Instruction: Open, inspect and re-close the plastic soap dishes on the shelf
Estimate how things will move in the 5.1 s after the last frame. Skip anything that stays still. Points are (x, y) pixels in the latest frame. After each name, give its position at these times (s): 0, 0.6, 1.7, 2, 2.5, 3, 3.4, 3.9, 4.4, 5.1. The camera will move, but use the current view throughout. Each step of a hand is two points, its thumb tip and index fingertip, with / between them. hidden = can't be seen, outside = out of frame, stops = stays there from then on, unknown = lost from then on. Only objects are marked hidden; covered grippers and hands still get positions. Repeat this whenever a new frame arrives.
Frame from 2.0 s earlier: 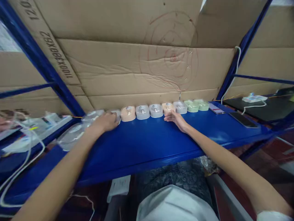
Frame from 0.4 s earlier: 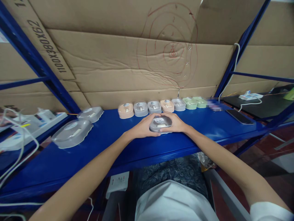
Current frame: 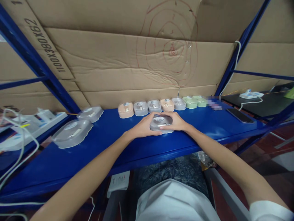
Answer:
gray soap dish body: (162, 126) (162, 126) (161, 125) (161, 124) (165, 113) (169, 110) (163, 116) (162, 123) stops
clear soap dish lid: (162, 121) (184, 115) (188, 116) stops
left hand: (163, 134)/(162, 115) (162, 135)/(161, 117) (162, 135)/(162, 116) (162, 135)/(160, 114) (162, 136)/(159, 111) (161, 136)/(160, 112) (162, 135)/(156, 109) (162, 134)/(158, 111) (162, 134)/(160, 114) (161, 135)/(162, 118)
right hand: (159, 129)/(156, 116) (183, 120)/(182, 110) (160, 134)/(156, 120) (160, 132)/(157, 119) (167, 116)/(166, 110) (173, 109)/(168, 109) (166, 120)/(163, 113) (162, 129)/(160, 117) (162, 131)/(158, 119) (162, 133)/(158, 121)

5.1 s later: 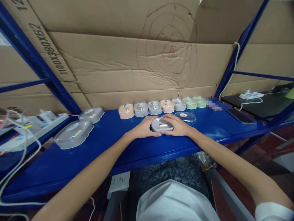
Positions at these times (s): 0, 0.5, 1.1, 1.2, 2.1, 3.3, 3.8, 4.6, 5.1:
gray soap dish body: (162, 125) (164, 125) (164, 125) (163, 125) (162, 127) (162, 127) (162, 127) (159, 128) (113, 132)
clear soap dish lid: (186, 117) (186, 117) (183, 116) (181, 115) (162, 122) (162, 122) (163, 123) (159, 124) (113, 128)
left hand: (161, 135)/(162, 119) (162, 135)/(161, 118) (162, 135)/(161, 118) (162, 135)/(161, 117) (161, 136)/(160, 117) (162, 136)/(160, 114) (162, 135)/(162, 115) (148, 137)/(157, 124) (107, 139)/(109, 130)
right hand: (162, 133)/(158, 122) (168, 121)/(166, 111) (181, 122)/(180, 112) (179, 120)/(178, 110) (161, 130)/(157, 117) (161, 131)/(157, 118) (161, 132)/(157, 117) (169, 115)/(164, 111) (168, 114)/(164, 114)

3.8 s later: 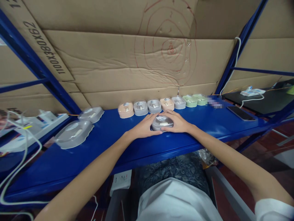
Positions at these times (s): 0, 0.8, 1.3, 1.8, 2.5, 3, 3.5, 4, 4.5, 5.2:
gray soap dish body: (162, 125) (159, 127) (112, 132) (112, 121) (113, 112) (110, 113) stops
clear soap dish lid: (162, 121) (159, 123) (112, 127) (112, 117) (112, 109) (110, 110) stops
gray soap dish body: (74, 134) (74, 134) (74, 134) (74, 134) (74, 134) (89, 136) (103, 138) (168, 124) (163, 125) (162, 124)
clear soap dish lid: (73, 130) (73, 130) (73, 130) (73, 130) (73, 130) (88, 131) (103, 133) (168, 119) (162, 120) (166, 113)
left hand: (163, 134)/(162, 113) (148, 136)/(157, 123) (107, 138)/(109, 130) unknown
right hand: (161, 130)/(157, 116) (169, 113)/(164, 109) (168, 112)/(164, 113) (167, 113)/(164, 114) (166, 114)/(163, 115) (166, 114)/(163, 115) (165, 115)/(163, 115) (164, 128)/(161, 113) (164, 131)/(160, 115) (170, 119)/(167, 108)

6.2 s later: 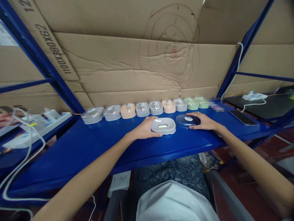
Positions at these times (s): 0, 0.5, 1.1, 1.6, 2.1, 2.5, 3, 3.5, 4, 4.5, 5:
gray soap dish body: (164, 126) (163, 126) (162, 126) (163, 124) (166, 111) (165, 114) (163, 123) (162, 125) stops
cream soap dish base: hidden hidden hidden hidden (163, 127) (163, 128) (161, 132) (160, 134) hidden hidden hidden
left hand: (163, 136)/(161, 121) (163, 136)/(161, 120) (162, 136)/(161, 120) (162, 136)/(159, 113) (162, 138)/(160, 114) (157, 137)/(158, 119) (156, 137)/(159, 117) (156, 136)/(158, 117) (155, 136)/(158, 116) (157, 136)/(158, 117) (159, 135)/(159, 120)
right hand: (189, 128)/(185, 115) (176, 130)/(173, 112) (162, 136)/(157, 121) (162, 131)/(159, 120) (168, 116)/(166, 110) (166, 118)/(164, 113) (163, 129)/(160, 119) (162, 131)/(159, 121) (162, 132)/(159, 122) (162, 134)/(158, 123) (172, 126)/(169, 112)

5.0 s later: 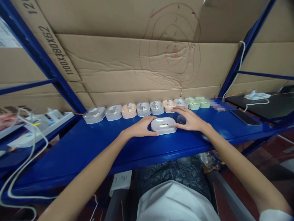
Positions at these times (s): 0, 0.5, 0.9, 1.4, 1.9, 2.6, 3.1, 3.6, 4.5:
gray soap dish body: (164, 126) (164, 126) (166, 127) (164, 126) (164, 126) (165, 126) (133, 131) (102, 129) (97, 130)
clear soap dish lid: (183, 120) (186, 120) (166, 120) (164, 122) (164, 123) (165, 123) (132, 127) (101, 125) (97, 126)
left hand: (160, 135)/(160, 120) (159, 135)/(160, 119) (163, 134)/(161, 116) (163, 134)/(161, 118) (163, 135)/(162, 119) (164, 135)/(163, 115) (134, 141)/(122, 135) (112, 132)/(93, 135) unknown
right hand: (173, 126)/(170, 112) (183, 126)/(180, 115) (166, 127)/(160, 114) (162, 130)/(157, 118) (162, 131)/(158, 118) (162, 133)/(158, 117) (166, 118)/(162, 117) (166, 121)/(162, 122) (165, 121)/(161, 123)

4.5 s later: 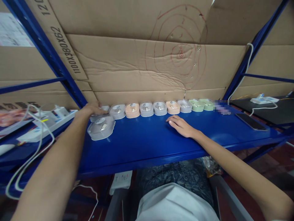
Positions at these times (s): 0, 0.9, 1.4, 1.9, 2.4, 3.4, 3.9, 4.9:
gray soap dish body: (102, 128) (102, 128) (96, 130) (102, 116) stops
clear soap dish lid: (101, 124) (101, 124) (97, 126) (102, 112) stops
gray soap dish body: hidden (98, 106) (94, 111) (102, 100) (101, 99) (164, 129) stops
clear soap dish lid: hidden (90, 103) (87, 109) (96, 99) (94, 97) (163, 124) (166, 124) (189, 121)
right hand: (169, 122)/(164, 124) (169, 122)/(165, 125) (169, 122)/(165, 125) (168, 123)/(165, 125) (168, 123)/(164, 125) (167, 134)/(165, 115) (167, 134)/(165, 119) (189, 128)/(188, 116)

